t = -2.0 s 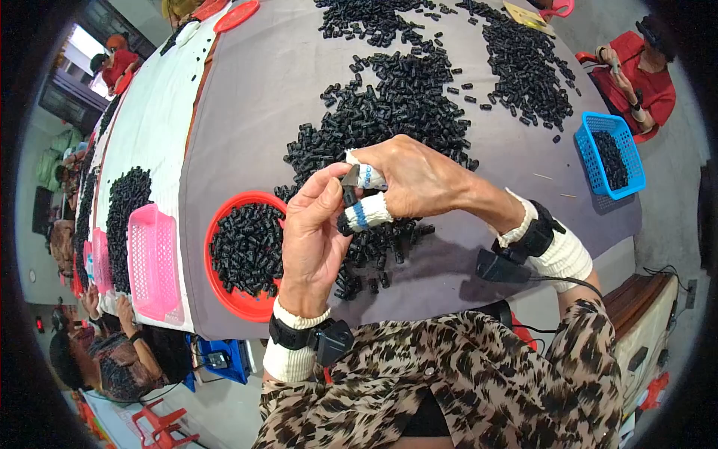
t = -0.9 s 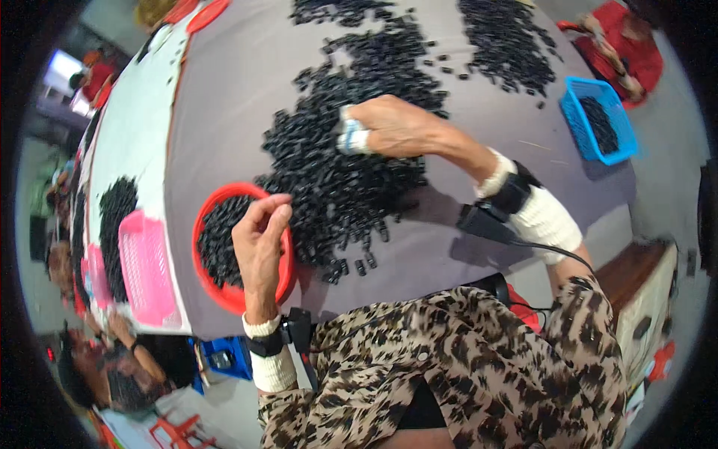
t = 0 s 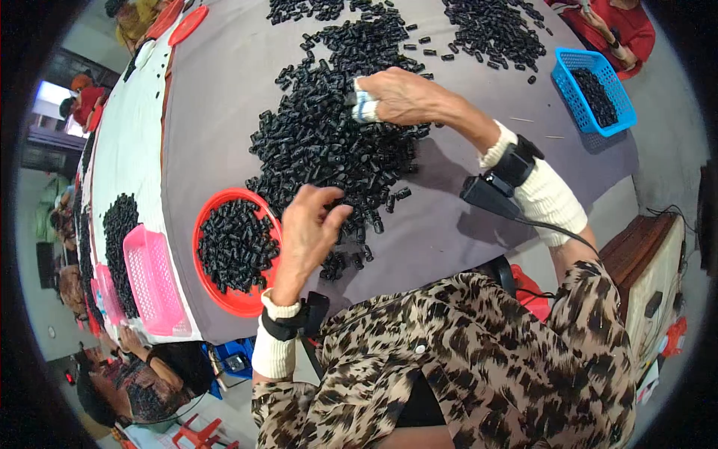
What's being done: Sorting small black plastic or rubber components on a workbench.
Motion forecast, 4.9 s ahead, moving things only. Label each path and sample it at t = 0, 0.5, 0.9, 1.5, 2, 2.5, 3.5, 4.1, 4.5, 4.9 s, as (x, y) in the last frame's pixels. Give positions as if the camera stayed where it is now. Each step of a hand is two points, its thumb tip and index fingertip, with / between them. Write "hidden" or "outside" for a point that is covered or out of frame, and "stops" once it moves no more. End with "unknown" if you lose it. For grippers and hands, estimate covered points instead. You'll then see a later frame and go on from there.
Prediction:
small metal trimming knife: (350, 98) (351, 110) (319, 111) (255, 128) (252, 153) (262, 162) (278, 176) (277, 167) (282, 173) (290, 158)
small black cylindrical component: hidden hidden (267, 174) (231, 183) (237, 183) (254, 184) (268, 184) (281, 189) (275, 181) (273, 184)
left hand: (346, 210)/(338, 196) (387, 211)/(390, 203) (253, 174)/(260, 154) (212, 194)/(219, 175) (223, 192)/(226, 163) (235, 187)/(239, 159) (250, 186)/(259, 157) (262, 187)/(268, 158) (260, 180)/(266, 152) (258, 188)/(258, 162)
right hand: (370, 107)/(373, 102) (364, 117)/(370, 110) (320, 138)/(327, 126) (244, 171)/(243, 148) (255, 209)/(260, 166) (273, 207)/(277, 171) (287, 198)/(292, 174) (291, 214)/(301, 175) (287, 209)/(298, 177) (293, 203)/(298, 170)

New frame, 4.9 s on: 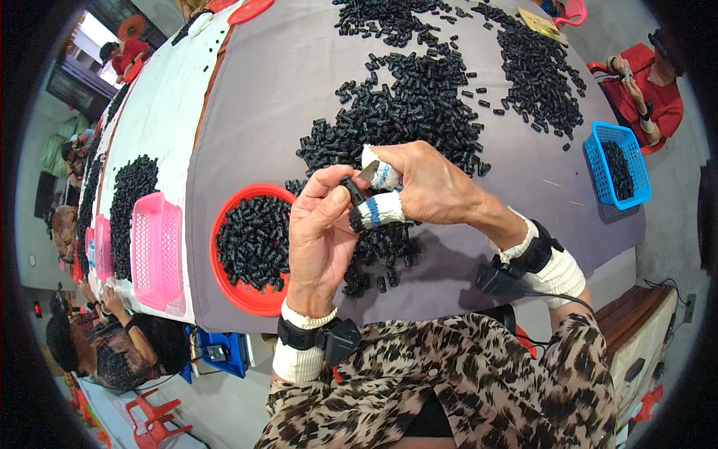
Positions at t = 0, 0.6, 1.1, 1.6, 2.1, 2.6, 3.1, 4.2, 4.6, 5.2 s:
small metal trimming knife: (369, 172) (375, 175) (378, 175) (364, 173) (333, 192) (337, 195) (343, 198) (402, 156) (353, 161) (337, 157)
small black cylindrical component: (353, 192) (355, 190) (357, 190) (284, 212) (320, 211) (335, 213) (336, 209) hidden hidden hidden
small black cylindrical component: hidden hidden hidden hidden hidden hidden hidden (386, 197) (332, 182) (323, 170)
left hand: (338, 192)/(342, 167) (337, 187)/(351, 164) (350, 192)/(359, 167) (276, 214)/(282, 189) (304, 215)/(313, 185) (320, 212)/(329, 181) (321, 203)/(333, 181) (378, 203)/(377, 197) (315, 180)/(327, 158) (313, 174)/(319, 150)
right hand: (363, 214)/(372, 185) (360, 209)/(372, 183) (365, 207)/(375, 188) (352, 202)/(364, 190) (330, 231)/(348, 202) (340, 234)/(359, 203) (346, 227)/(363, 203) (410, 178)/(415, 174) (345, 206)/(354, 180) (328, 201)/(341, 171)

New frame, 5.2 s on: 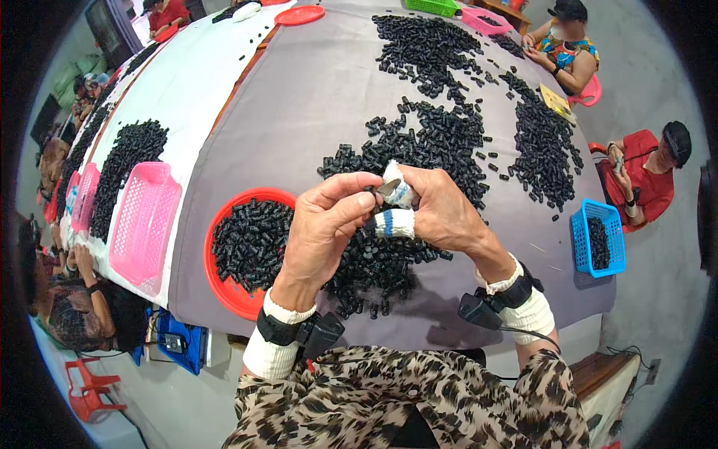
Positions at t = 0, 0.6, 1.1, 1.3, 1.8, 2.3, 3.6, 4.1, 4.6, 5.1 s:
small metal trimming knife: (388, 187) (388, 187) (384, 194) (382, 196) (390, 202) (403, 198) (401, 205) (398, 210) (403, 199) (404, 196)
small black cylindrical component: (376, 195) (372, 197) (379, 208) (378, 209) (387, 214) (393, 213) (394, 220) (393, 219) (393, 210) (390, 209)
left hand: (368, 197)/(374, 177) (358, 195)/(370, 172) (368, 203)/(378, 181) (368, 204)/(378, 182) (379, 206)/(386, 188) (383, 206)/(394, 186) (385, 210)/(395, 192) (384, 210)/(394, 193) (394, 209)/(397, 190) (378, 199)/(388, 182)
right hand: (373, 224)/(386, 200) (376, 225)/(389, 201) (378, 229)/(396, 207) (382, 232)/(382, 204) (392, 231)/(392, 213) (397, 233)/(408, 217) (396, 243)/(407, 221) (395, 241)/(405, 222) (399, 229)/(409, 211) (397, 225)/(407, 208)

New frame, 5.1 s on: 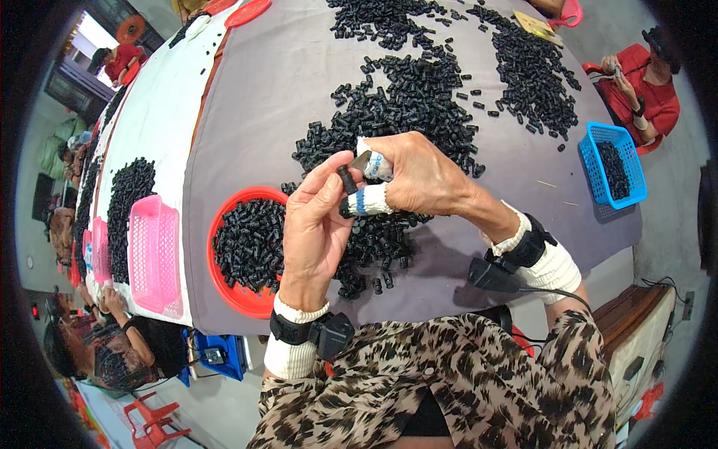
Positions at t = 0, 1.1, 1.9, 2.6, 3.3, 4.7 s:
small metal trimming knife: (360, 162) (358, 181) (362, 180) (368, 165) (359, 177) (412, 154)
small black cylindrical component: (348, 181) (354, 193) (359, 192) (357, 188) (357, 193) hidden
left hand: (330, 174)/(341, 152) (341, 182)/(350, 163) (346, 181)/(354, 162) (350, 176)/(355, 159) (340, 178)/(352, 162) (378, 194)/(380, 178)
right hand: (357, 197)/(369, 174) (358, 209)/(370, 192) (361, 208)/(372, 189) (357, 201)/(374, 179) (359, 210)/(370, 189) (413, 176)/(417, 175)

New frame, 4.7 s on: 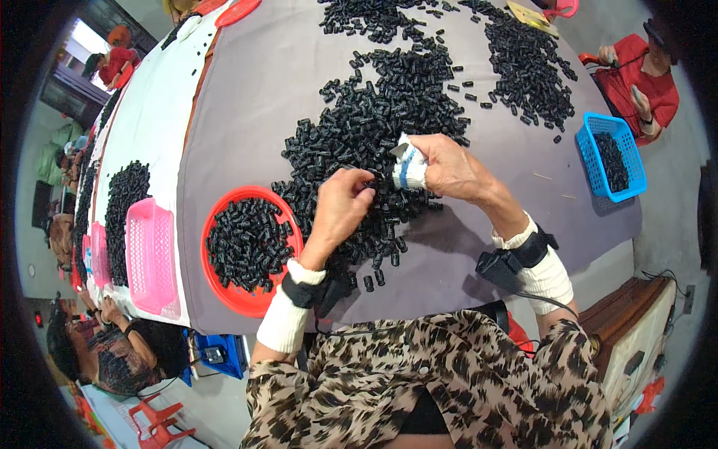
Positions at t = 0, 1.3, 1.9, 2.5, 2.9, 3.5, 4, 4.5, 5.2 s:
small metal trimming knife: (398, 150) (326, 145) (330, 151) (327, 165) (330, 168) (332, 177) (337, 167) (340, 172) (340, 166)
small black cylindrical component: (374, 183) (301, 171) (308, 174) (321, 185) (322, 187) (327, 188) (330, 190) (335, 190) (325, 187)
left hand: (367, 191)/(368, 175) (276, 163)/(290, 145) (285, 165)/(305, 144) (299, 173)/(317, 154) (301, 173)/(318, 156) (310, 173)/(324, 159) (308, 175)/(325, 158) (315, 177)/(328, 159) (303, 177)/(320, 157)
right hand: (399, 173)/(404, 171) (309, 189)/(320, 169) (314, 193)/(330, 173) (323, 210)/(340, 178) (332, 208)/(330, 179) (328, 210)/(339, 184) (334, 218)/(340, 184) (337, 217)/(339, 182) (335, 215)/(344, 186)

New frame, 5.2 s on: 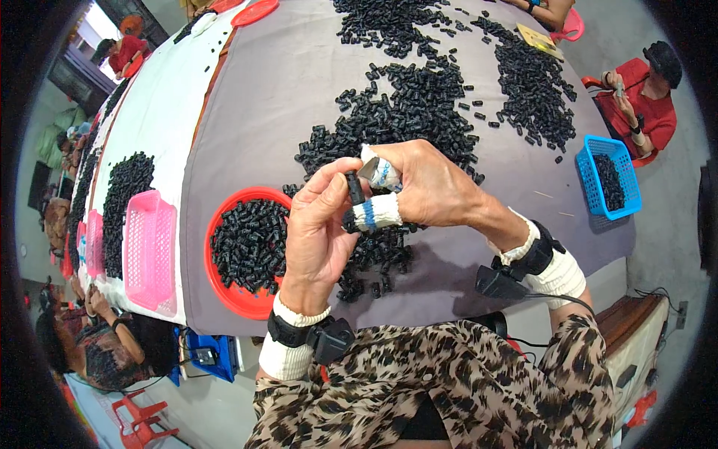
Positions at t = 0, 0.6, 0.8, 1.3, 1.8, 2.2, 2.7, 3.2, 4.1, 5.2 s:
small metal trimming knife: (368, 169) (370, 167) (368, 170) (363, 176) (364, 180) (360, 188) (362, 177) (359, 181) (364, 172) (367, 172)
left hand: (335, 176)/(351, 159) (348, 176)/(357, 161) (337, 175)/(354, 159) (343, 179)/(355, 161) (345, 180)/(358, 163) (340, 181)/(354, 166) (330, 182)/(350, 165) (337, 183)/(352, 165) (349, 186)/(351, 164) (333, 181)/(345, 162)

